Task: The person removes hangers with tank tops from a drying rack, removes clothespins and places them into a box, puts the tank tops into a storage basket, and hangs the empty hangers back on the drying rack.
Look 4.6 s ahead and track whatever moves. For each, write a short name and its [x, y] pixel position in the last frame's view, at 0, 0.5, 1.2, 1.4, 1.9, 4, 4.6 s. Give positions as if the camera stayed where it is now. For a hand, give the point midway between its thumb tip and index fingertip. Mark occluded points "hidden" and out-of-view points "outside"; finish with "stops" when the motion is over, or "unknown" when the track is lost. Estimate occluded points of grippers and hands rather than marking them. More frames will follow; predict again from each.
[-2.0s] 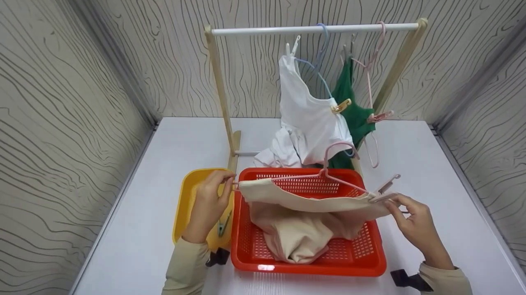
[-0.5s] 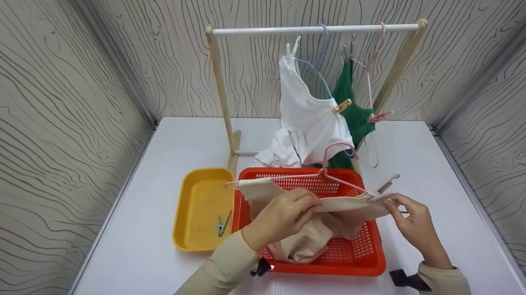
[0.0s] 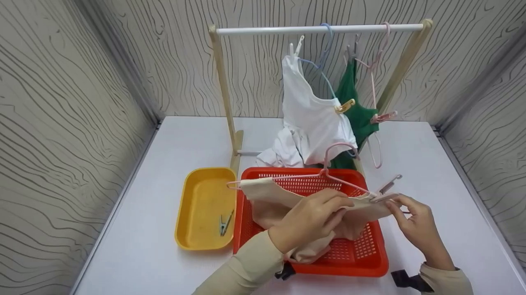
beige tank top: [329, 232] [288, 213] [288, 212] [288, 211] [288, 211] hidden [290, 213]
dusty pink clothespin: [390, 185] [390, 185] [393, 183] [394, 181] [398, 189] [391, 211] [380, 209]
left hand: [358, 216] [388, 214] [391, 213] [393, 212] [406, 206] [409, 222] [398, 219]

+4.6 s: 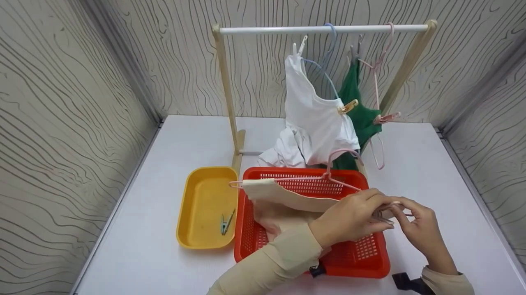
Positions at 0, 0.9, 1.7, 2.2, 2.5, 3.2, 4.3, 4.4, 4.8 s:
beige tank top: [292, 213] [292, 213] [317, 238] [317, 233] [317, 227] [313, 224] [311, 219] stops
dusty pink clothespin: [382, 211] [360, 211] [341, 207] [331, 204] [323, 202] [302, 199] [269, 197] [266, 198] [253, 199]
left hand: [400, 221] [380, 219] [360, 215] [348, 212] [339, 210] [318, 206] [284, 206] [281, 206] [268, 208]

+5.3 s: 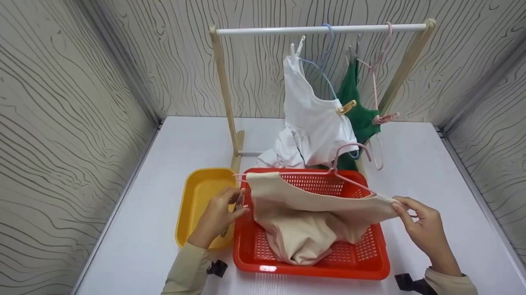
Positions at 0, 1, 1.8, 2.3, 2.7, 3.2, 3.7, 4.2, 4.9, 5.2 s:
dusty pink clothespin: [239, 200] [220, 201] [212, 211] [210, 218] [211, 221] [211, 224] [211, 227] [211, 230] hidden hidden
left hand: [254, 208] [236, 211] [224, 223] [221, 230] [221, 235] [222, 218] [227, 203] [231, 192] [259, 189] [266, 194]

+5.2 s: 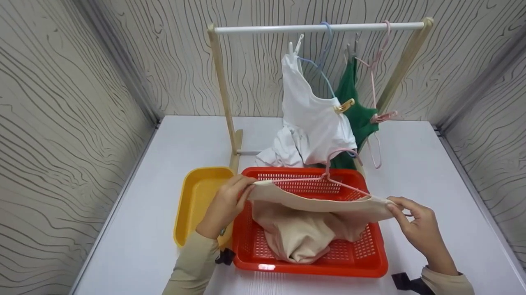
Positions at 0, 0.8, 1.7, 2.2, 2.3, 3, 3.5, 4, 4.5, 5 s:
pink hanger: [325, 181] [323, 183] [332, 185] [331, 187] [332, 187] [337, 185] [342, 181] [345, 177] [339, 176] [334, 181]
left hand: [264, 193] [266, 197] [270, 196] [267, 196] [264, 195] [251, 192] [245, 192] [242, 196] [257, 220] [262, 243]
right hand: [393, 212] [389, 213] [380, 208] [380, 208] [382, 209] [388, 209] [391, 206] [395, 205] [389, 203] [381, 207]

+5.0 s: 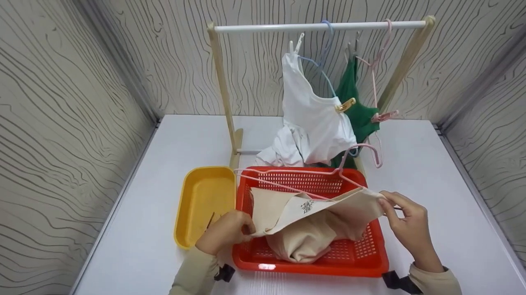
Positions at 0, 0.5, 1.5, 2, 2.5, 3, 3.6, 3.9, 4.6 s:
pink hanger: [334, 180] [329, 186] [326, 188] [324, 191] [317, 192] [296, 187] [281, 182] [275, 180] [258, 154]
left hand: [263, 243] [264, 228] [264, 192] [269, 196] [261, 196] [243, 191] [228, 188] [220, 185] [209, 178]
right hand: [382, 206] [379, 209] [377, 208] [375, 208] [378, 208] [381, 208] [381, 215] [380, 216] [362, 237]

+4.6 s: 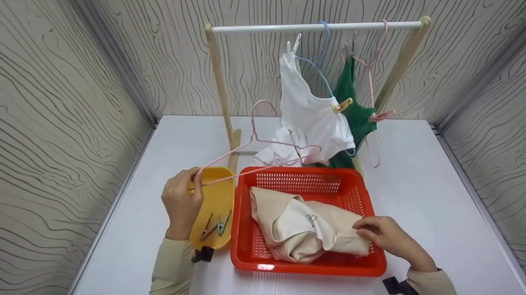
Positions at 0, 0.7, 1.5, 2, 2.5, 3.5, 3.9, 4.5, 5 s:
pink hanger: [256, 154] [244, 130] [234, 101] [231, 86] [228, 77] [230, 81] stops
left hand: [207, 178] [206, 170] [211, 151] [214, 138] [213, 128] [214, 128] [216, 131] [218, 134] [229, 146]

